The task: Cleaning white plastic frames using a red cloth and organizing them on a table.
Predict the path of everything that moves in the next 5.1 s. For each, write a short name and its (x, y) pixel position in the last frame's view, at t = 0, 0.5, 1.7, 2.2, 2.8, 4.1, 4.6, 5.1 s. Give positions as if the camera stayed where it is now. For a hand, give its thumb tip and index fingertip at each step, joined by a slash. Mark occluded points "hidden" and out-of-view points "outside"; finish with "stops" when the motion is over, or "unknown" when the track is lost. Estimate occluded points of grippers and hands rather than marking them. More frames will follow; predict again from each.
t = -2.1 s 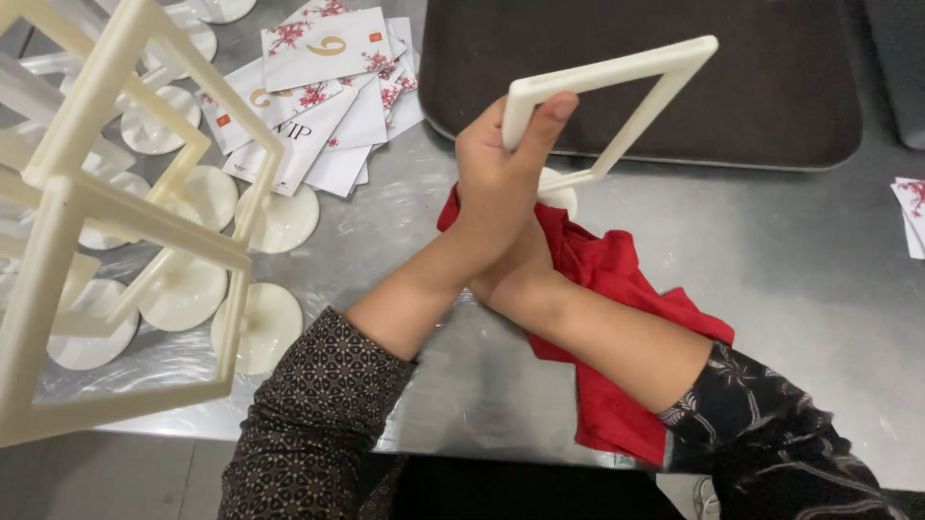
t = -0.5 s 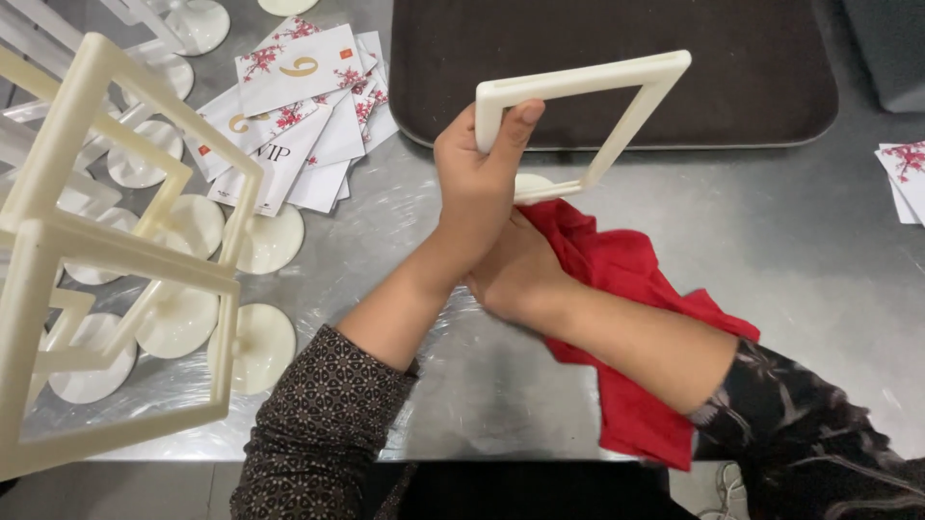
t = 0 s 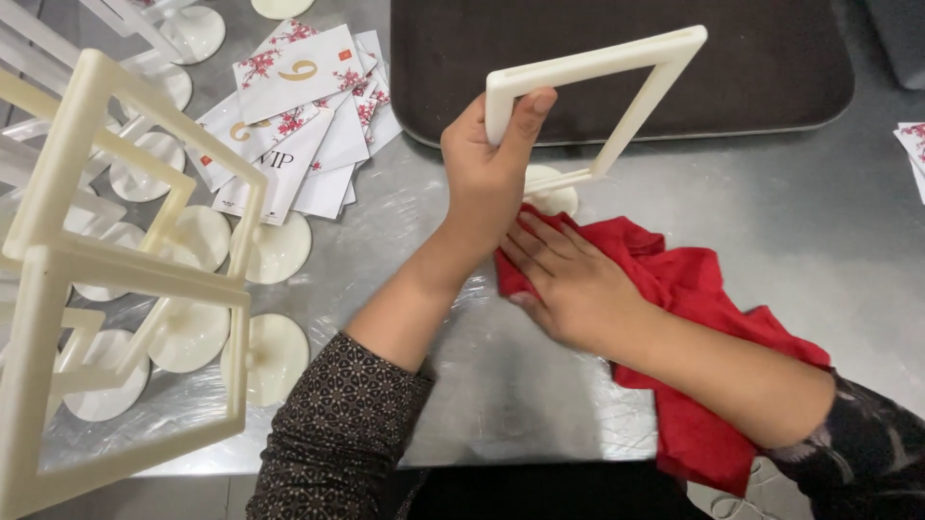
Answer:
white plastic sign frame stand: (581, 113) (582, 140) (597, 112) (463, 188) (442, 153) (509, 189) (496, 143) (478, 211)
red cloth: (679, 318) (709, 284) (691, 300) (669, 305) (635, 267) (636, 329) (576, 311) (622, 323)
left hand: (544, 97)/(549, 107) (500, 78)/(499, 134) (688, 164)/(556, 64) (414, 73)/(470, 151) (399, 38)/(440, 140) (480, 101)/(476, 84) (517, 28)/(442, 42) (428, 54)/(464, 97)
right hand: (514, 295)/(504, 238) (544, 269)/(536, 175) (497, 269)/(510, 233) (482, 328)/(481, 228) (451, 258)/(455, 166) (440, 350)/(444, 272) (393, 294)/(388, 238) (443, 328)/(442, 258)

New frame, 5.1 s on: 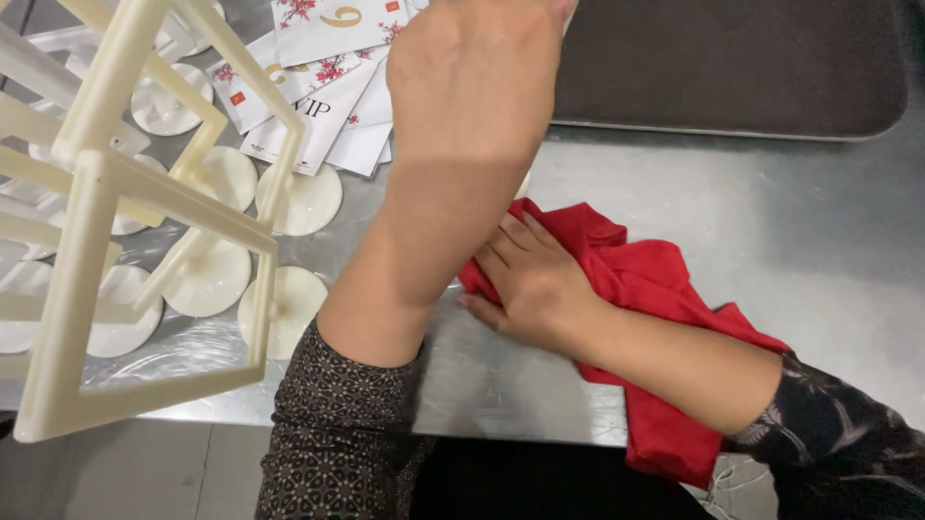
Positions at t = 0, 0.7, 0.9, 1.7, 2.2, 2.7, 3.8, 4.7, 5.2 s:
white plastic sign frame stand: (526, 176) (568, 138) (580, 149) (543, 105) (498, 130) (570, 98) (619, 117) (558, 86) (584, 114)
red cloth: (643, 311) (653, 299) (722, 312) (684, 313) (612, 297) (601, 286) (727, 287) (604, 282) (677, 297)
left hand: (500, 1)/(533, 52) (661, 113)/(628, 103) (701, 116)/(619, 44) (638, 18)/outside (576, 16)/outside (604, 90)/(630, 84) (825, 156)/(717, 56) (628, 34)/outside (670, 52)/(608, 126)
right hand: (461, 298)/(466, 228) (479, 294)/(473, 214) (550, 295)/(553, 211) (493, 299)/(517, 218) (418, 268)/(414, 200) (423, 279)/(426, 193) (536, 234)/(562, 222) (423, 242)/(425, 174) (516, 318)/(493, 237)

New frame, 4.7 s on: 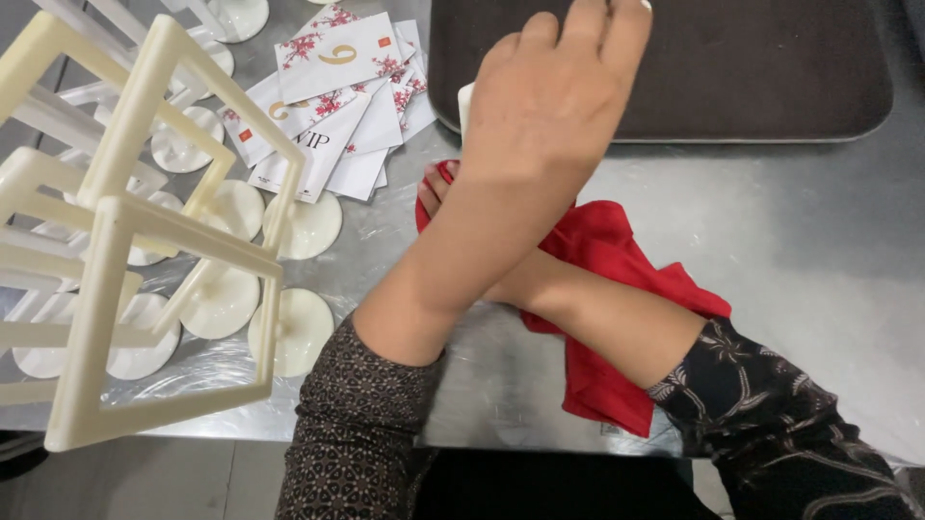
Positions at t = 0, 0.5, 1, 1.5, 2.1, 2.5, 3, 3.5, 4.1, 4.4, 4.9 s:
white plastic sign frame stand: (532, 108) (547, 134) (574, 121) (562, 134) (527, 139) (578, 87) (554, 90) (515, 96) (525, 114) (509, 122) (497, 131)
red cloth: (600, 289) (666, 300) (706, 277) (699, 330) (601, 295) (690, 297) (688, 264) (703, 332) (614, 309) (696, 329) (673, 276)
left hand: (592, 60)/(617, 15) (611, 78)/(572, 143) (655, 191)/(627, 146) (750, 128)/(612, 118) (662, 56)/(616, 27) (597, 71)/(624, 26) (682, 100)/(696, 75) (717, 156)/(611, 171) (719, 228)/(651, 97) (695, 170)/(618, 113) (713, 143)/(607, 107)
right hand: (425, 256)/(425, 192) (514, 325)/(489, 249) (540, 256)/(554, 220) (518, 370)/(514, 262) (415, 268)/(405, 202) (536, 298)/(528, 221) (508, 244)/(517, 203) (514, 348)/(523, 262) (434, 301)/(434, 243) (522, 329)/(519, 237) (491, 240)/(523, 229)

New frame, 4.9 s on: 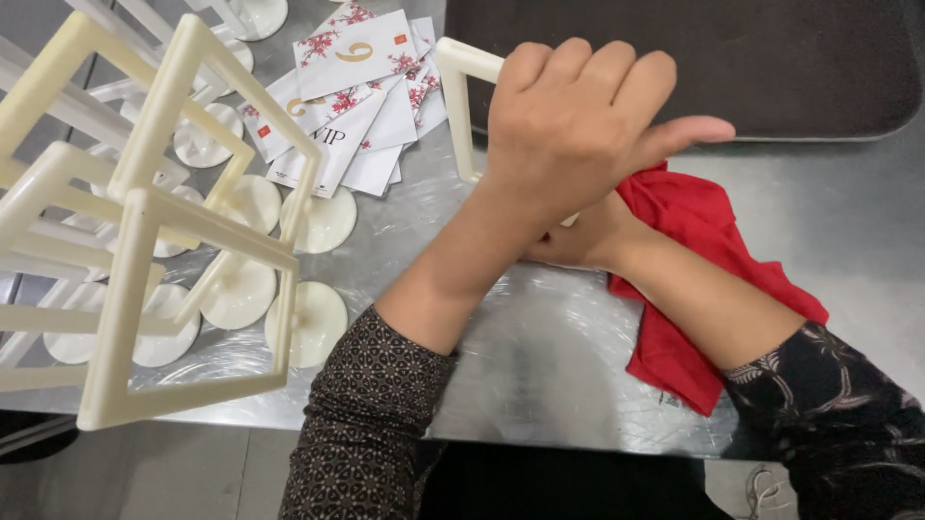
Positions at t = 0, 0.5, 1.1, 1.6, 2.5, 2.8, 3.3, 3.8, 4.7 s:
white plastic sign frame stand: (520, 130) (547, 144) (528, 130) (540, 129) (545, 125) (562, 135) (598, 102) (561, 127) (538, 105)
red cloth: (694, 274) (691, 338) (676, 306) (739, 270) (754, 272) (699, 281) (630, 305) (650, 291) (696, 266)
left hand: (741, 141)/(631, 105) (762, 57)/(654, 90) (736, 46)/(634, 68) (696, 12)/(605, 35) (557, 52)/(566, 7) (555, 69)/(675, 14) (673, 53)/(697, 61) (638, 130)/(622, 60) (740, 122)/(594, 51)
right hand: (509, 238)/(540, 227) (492, 357)/(498, 286) (486, 323)/(477, 278) (567, 198)/(569, 149) (608, 189)/(608, 143) (525, 218)/(546, 181) (451, 284)/(452, 244) (478, 282)/(472, 218) (510, 236)/(535, 192)

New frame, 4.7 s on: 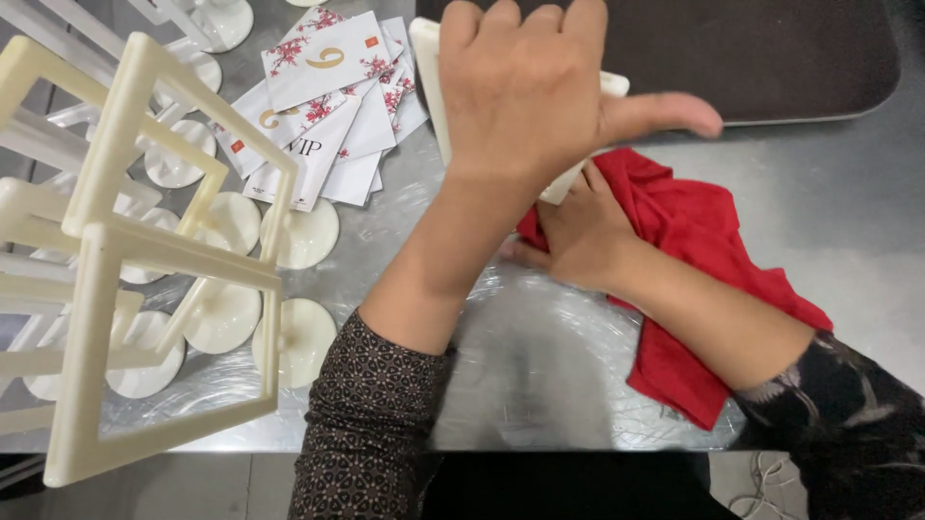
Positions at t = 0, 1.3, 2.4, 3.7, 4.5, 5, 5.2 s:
white plastic sign frame stand: (513, 123) (512, 91) hidden (463, 122) (456, 123) (478, 131) (473, 143)
red cloth: (687, 267) (703, 263) (664, 281) (584, 289) (534, 275) (683, 287) (656, 244)
left hand: (723, 131)/(567, 64) (491, 53)/(519, 38) (551, 6)/outside (637, 114)/(525, 92) (676, 97)/(529, 98) (635, 117)/(534, 121) (503, 90)/(487, 115)
right hand: (497, 247)/(519, 199) (561, 223)/(546, 166) (521, 231)/(497, 195) (408, 262)/(402, 235) (449, 240)/(434, 217) (544, 249)/(533, 215) (533, 206)/(521, 190)

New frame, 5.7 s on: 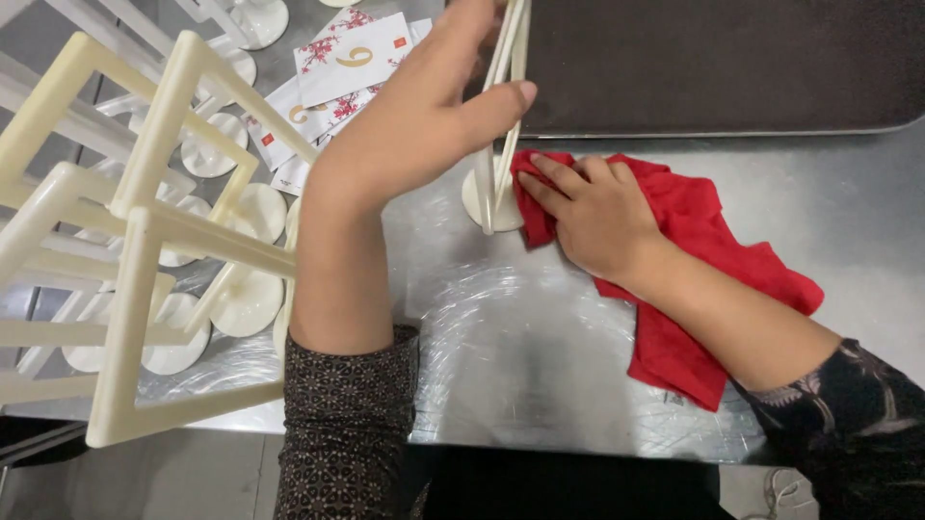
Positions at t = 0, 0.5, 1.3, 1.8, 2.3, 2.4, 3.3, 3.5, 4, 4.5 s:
white plastic sign frame stand: (500, 123) (521, 152) (448, 159) (541, 184) (555, 131) (584, 114) (590, 159) (582, 137) (535, 151) (517, 131)
red cloth: (679, 260) (676, 303) (650, 274) (610, 316) (666, 305) (691, 318) (733, 349) (751, 359) (706, 345) (588, 293)
left hand: (525, 88)/outside (531, 97)/(532, 113) (421, 53)/(472, 109) (674, 152)/(528, 117) (545, 99)/outside (572, 128)/(630, 62) (819, 319)/(782, 189) (696, 177)/(766, 168) (748, 159)/(679, 112) (687, 113)/(655, 60)
right hand: (556, 214)/(521, 176) (544, 275)/(501, 239) (524, 247)/(488, 207) (470, 298)/(444, 269) (527, 275)/(501, 238) (565, 275)/(527, 236) (593, 251)/(577, 208) (609, 304)/(582, 265) (569, 315)/(532, 285) (441, 268)/(435, 210)

